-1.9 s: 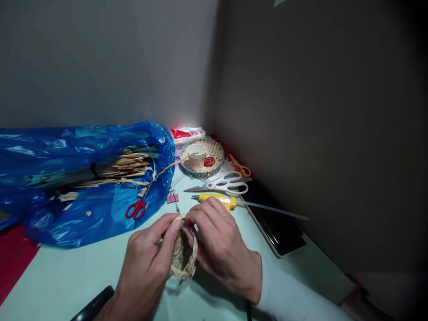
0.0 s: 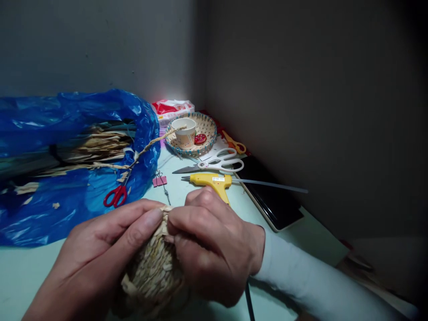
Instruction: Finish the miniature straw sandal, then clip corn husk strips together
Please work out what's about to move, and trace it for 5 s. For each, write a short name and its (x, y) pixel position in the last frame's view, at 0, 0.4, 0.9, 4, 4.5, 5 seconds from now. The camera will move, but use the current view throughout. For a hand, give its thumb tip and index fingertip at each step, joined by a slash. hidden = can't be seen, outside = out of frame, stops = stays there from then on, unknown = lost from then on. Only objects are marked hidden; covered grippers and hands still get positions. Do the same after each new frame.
miniature woven straw sandal: (152, 267) (164, 257) (160, 263) hidden hidden (138, 281)
large white-handled scissors: (212, 164) (212, 164) (212, 164) (206, 163) (205, 159) (227, 134)
left hand: (167, 210)/(174, 214) (164, 223)/(172, 210) (175, 224)/(177, 212) unknown
right hand: (177, 241)/(173, 251) (188, 229)/(171, 229) (183, 238)/(176, 247) (218, 167)/(219, 162) (225, 168)/(222, 160) (252, 168)/(248, 164)

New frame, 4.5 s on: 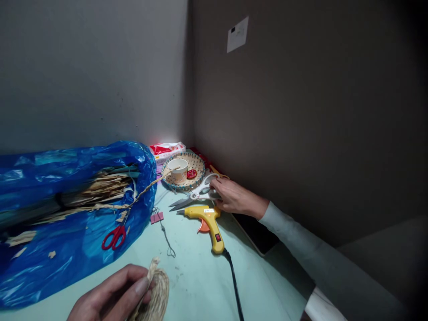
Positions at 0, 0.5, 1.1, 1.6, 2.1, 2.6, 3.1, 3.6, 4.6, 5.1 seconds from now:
miniature woven straw sandal: hidden (145, 317) outside outside outside outside outside outside outside outside
large white-handled scissors: (197, 194) (210, 182) (233, 276) (253, 246) (273, 242) (264, 267) (258, 245) (219, 295) outside outside
right hand: (214, 200)/(211, 193) (229, 203)/(227, 200) (276, 288)/(274, 295) (286, 286)/(283, 246) (289, 289)/(266, 238) (274, 314)/outside (263, 285)/(257, 279) outside/(234, 267) outside/(181, 318) outside

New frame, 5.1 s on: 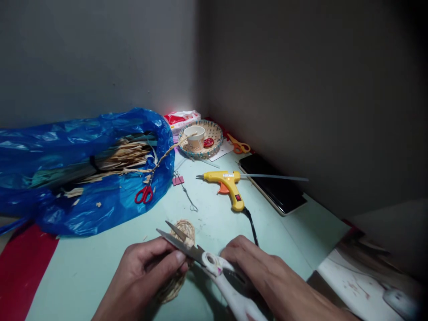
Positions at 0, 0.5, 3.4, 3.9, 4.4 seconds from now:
miniature woven straw sandal: (175, 266) (177, 265) (184, 259) (181, 255) (178, 252)
large white-handled scissors: (214, 265) hidden (250, 267) (230, 147) (218, 148)
left hand: (190, 247)/(191, 260) (192, 251)/(187, 271) (198, 254)/(194, 277) unknown

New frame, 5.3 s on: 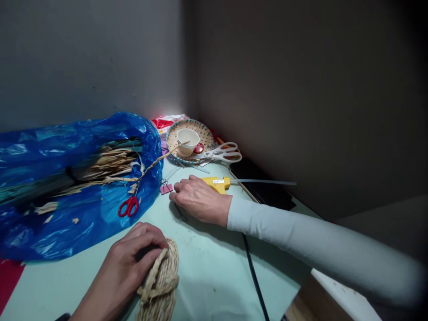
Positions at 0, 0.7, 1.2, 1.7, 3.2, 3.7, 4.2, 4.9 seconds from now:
miniature woven straw sandal: (160, 284) (157, 294) (157, 302) (155, 295) (164, 285) (161, 284) (161, 285) (165, 287)
left hand: (165, 244)/(165, 255) (165, 246)/(165, 257) (166, 249)/(166, 258) (156, 246)/(161, 240) (172, 251)/(163, 240) (169, 249)/(165, 238) (167, 243)/(160, 235) (161, 240)/(164, 226)

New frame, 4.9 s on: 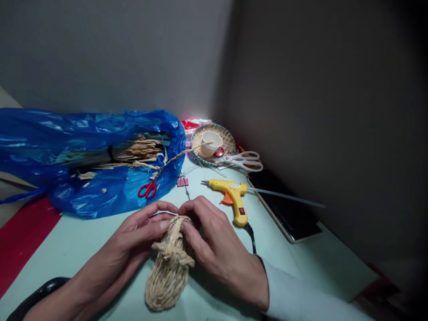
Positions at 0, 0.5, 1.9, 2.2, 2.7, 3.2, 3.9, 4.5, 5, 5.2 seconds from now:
miniature woven straw sandal: (170, 264) (171, 253) (163, 262) (163, 264) (166, 252) (164, 250) (155, 261) (145, 269) (129, 244) (123, 239)
left hand: (174, 220)/(178, 210) (164, 240)/(173, 218) (156, 254)/(171, 241) (158, 249)/(177, 251) (153, 243)/(171, 240) (134, 220)/(145, 208) (171, 256)/(174, 217) (168, 236)/(161, 241) (147, 215)/(139, 224) (139, 212)/(131, 219)
right hand: (184, 222)/(178, 221) (193, 215)/(191, 209) (185, 217)/(189, 212) (184, 220)/(188, 217) (184, 219)/(188, 217) (185, 215)/(188, 213) (180, 221)/(172, 228) (171, 231)/(162, 230) (180, 229)/(171, 223) (180, 229)/(171, 228)

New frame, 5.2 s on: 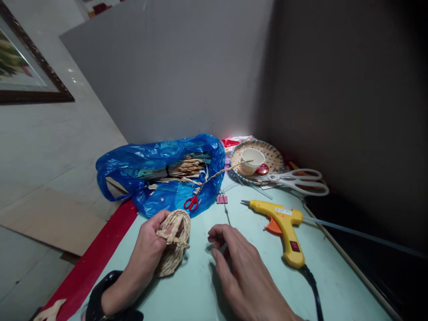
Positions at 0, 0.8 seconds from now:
miniature woven straw sandal: (173, 243) (189, 279)
left hand: (185, 222)/(179, 227) (210, 254)/(200, 259)
right hand: (218, 247)/(209, 243) (209, 248)/(205, 245)

